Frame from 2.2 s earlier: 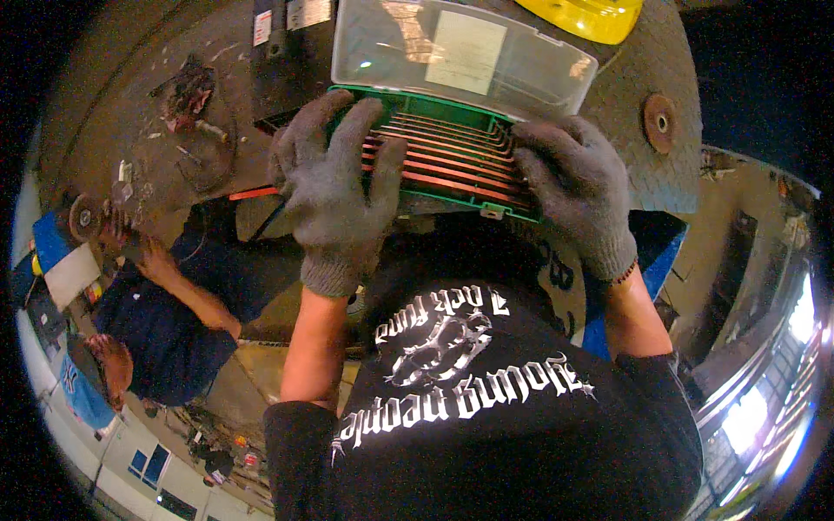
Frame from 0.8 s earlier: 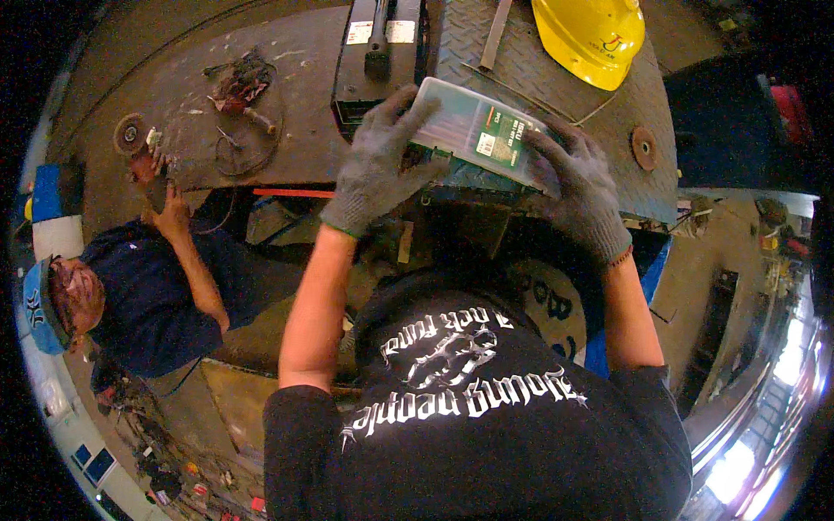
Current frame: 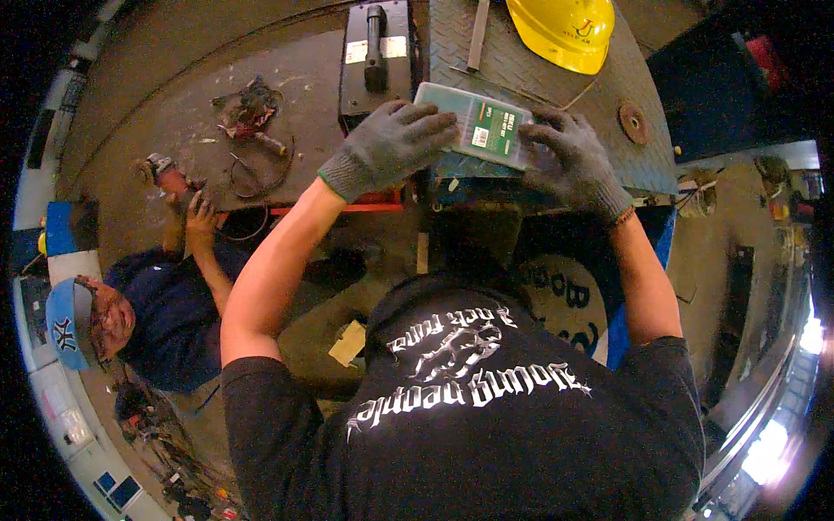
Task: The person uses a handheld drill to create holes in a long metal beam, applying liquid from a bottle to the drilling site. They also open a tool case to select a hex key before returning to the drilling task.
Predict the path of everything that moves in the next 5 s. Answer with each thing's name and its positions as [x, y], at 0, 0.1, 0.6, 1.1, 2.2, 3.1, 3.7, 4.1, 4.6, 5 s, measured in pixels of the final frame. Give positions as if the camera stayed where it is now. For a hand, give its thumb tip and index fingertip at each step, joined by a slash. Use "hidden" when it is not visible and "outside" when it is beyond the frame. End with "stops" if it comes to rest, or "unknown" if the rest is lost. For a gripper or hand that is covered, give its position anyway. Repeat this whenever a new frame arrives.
green hex key case with clear lid: [477, 128] [478, 125] [488, 111] [486, 128] hidden hidden hidden hidden hidden hidden
blue and white metal cabinet door: [580, 280] [580, 280] [580, 280] [580, 280] [580, 280] [580, 280] [580, 280] [580, 280] [580, 280] [484, 258]
left hand: [430, 154]/[454, 131] [432, 146]/[453, 127] [439, 117]/[454, 107] [384, 196]/[373, 170] [377, 358]/[370, 358] [345, 439]/[342, 436] [385, 450]/[382, 449] [365, 437]/[362, 436] [316, 342]/[315, 335] [340, 269]/[343, 262]
right hand: [535, 174]/[528, 127] [534, 173]/[528, 128] [526, 153]/[528, 107] [518, 183]/[536, 143] [473, 197]/[468, 197] [395, 200]/[395, 180] [436, 175]/[439, 158] [427, 197]/[433, 180] [483, 333]/[513, 321] [502, 327]/[513, 324]

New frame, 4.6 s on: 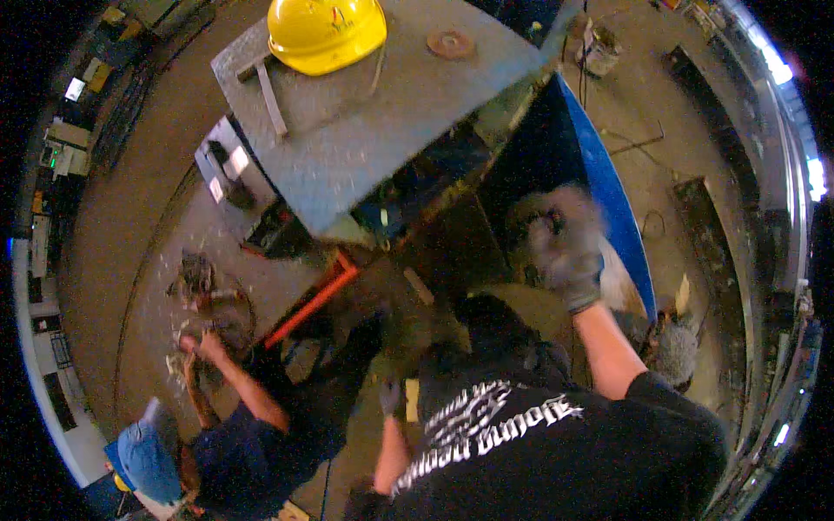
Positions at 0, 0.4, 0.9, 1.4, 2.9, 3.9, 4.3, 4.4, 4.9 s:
blue and white metal cabinet door: [567, 176] [494, 191] [411, 185] [377, 174] [365, 163] [484, 133] [484, 133] hidden hidden
left hand: [401, 378]/[396, 374] [381, 296]/[380, 290] [379, 244]/[373, 225] [304, 198]/[290, 206] [291, 193]/[273, 186] [565, 191]/[562, 186] [678, 127]/[673, 120] [679, 118]/[674, 112] [623, 96]/[614, 95]
right hand: [540, 228]/[555, 197] [550, 233]/[557, 228] [413, 252]/[421, 232] [528, 333]/[533, 336] [560, 367]/[553, 372] [614, 271]/[608, 276] [658, 287]/[652, 293] [658, 289]/[650, 295] [705, 147]/[701, 153]

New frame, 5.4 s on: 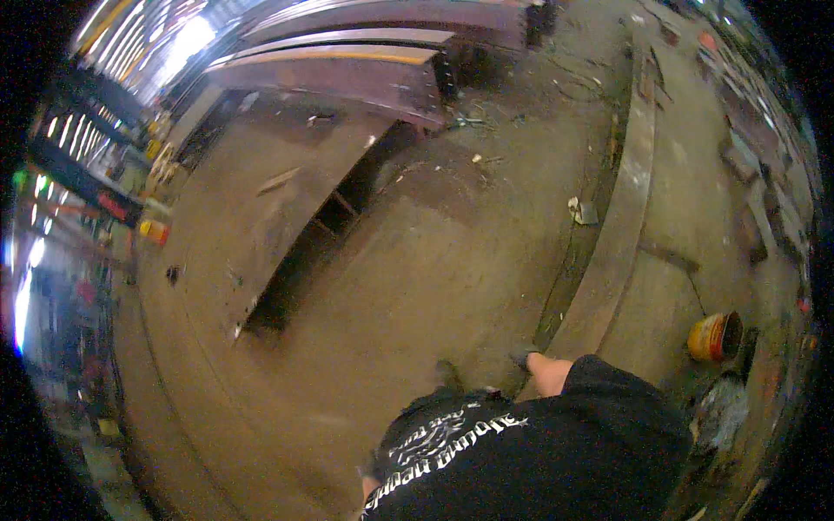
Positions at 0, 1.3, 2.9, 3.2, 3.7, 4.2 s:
white plastic bottle: outside outside outside [472, 5] [472, 11] [475, 15]
left hand: [372, 436]/[374, 440] [499, 63]/[496, 66] [481, 10]/[471, 9] [477, 11]/[468, 8] [476, 17]/[467, 14] [512, 28]/[511, 25]
right hand: [508, 351]/[511, 351] [567, 157]/[563, 163] [524, 16]/[529, 19] [529, 11]/[533, 12] [527, 18]/[531, 18] [530, 20]/[531, 23]

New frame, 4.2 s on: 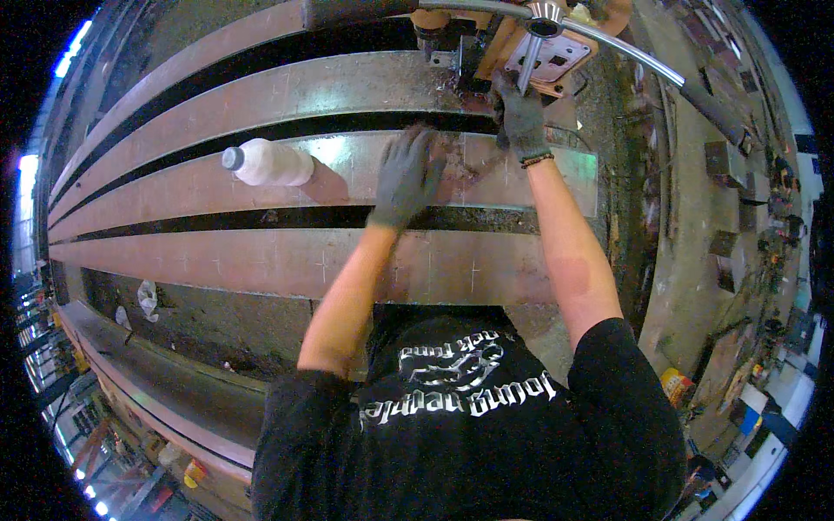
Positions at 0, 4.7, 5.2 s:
orange magnetic drill with three-spoke feed handle: [521, 39] [609, 149] [612, 149]
right hand: [494, 81]/[496, 89] [601, 113]/[606, 106] [624, 106]/[628, 101]

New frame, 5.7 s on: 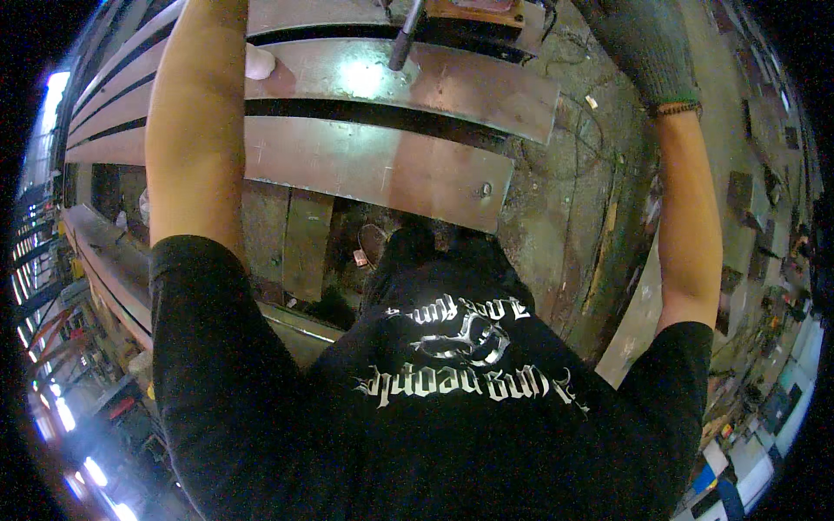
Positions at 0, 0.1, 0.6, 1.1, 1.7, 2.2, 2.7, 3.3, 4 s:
orange magnetic drill with three-spoke feed handle: [476, 7] [474, 1] outside outside outside outside outside outside outside
right hand: outside/[604, 5] outside/[610, 10] outside [576, 4]/[608, 16] outside outside [465, 52]/[472, 40] [439, 42]/[441, 59] [444, 34]/[449, 40]

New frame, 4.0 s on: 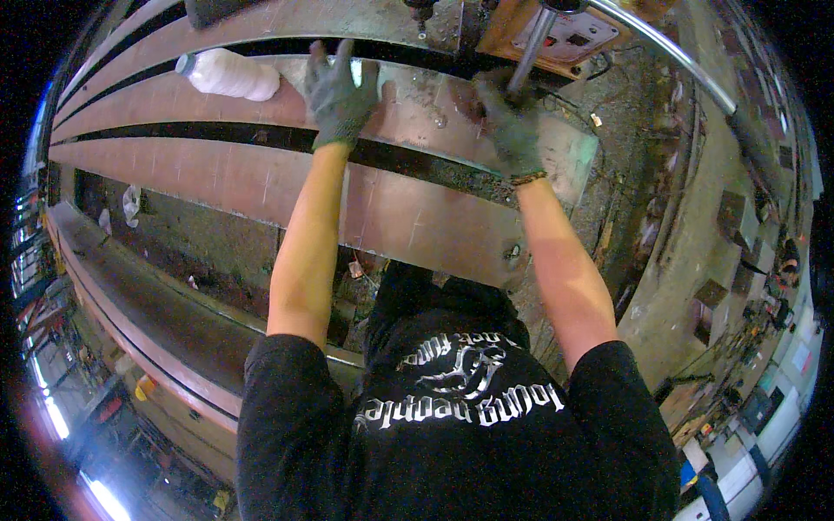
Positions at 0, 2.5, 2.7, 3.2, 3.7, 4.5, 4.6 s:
orange magnetic drill with three-spoke feed handle: [541, 26] [525, 27] [539, 24] [525, 17] [547, 52] [552, 58] [551, 58]
right hand: [478, 80]/[481, 86] [635, 95]/[657, 99] [635, 102]/[661, 106] [636, 94]/[658, 91] [668, 75]/[686, 53] [668, 87]/[694, 85] [670, 87]/[693, 86]

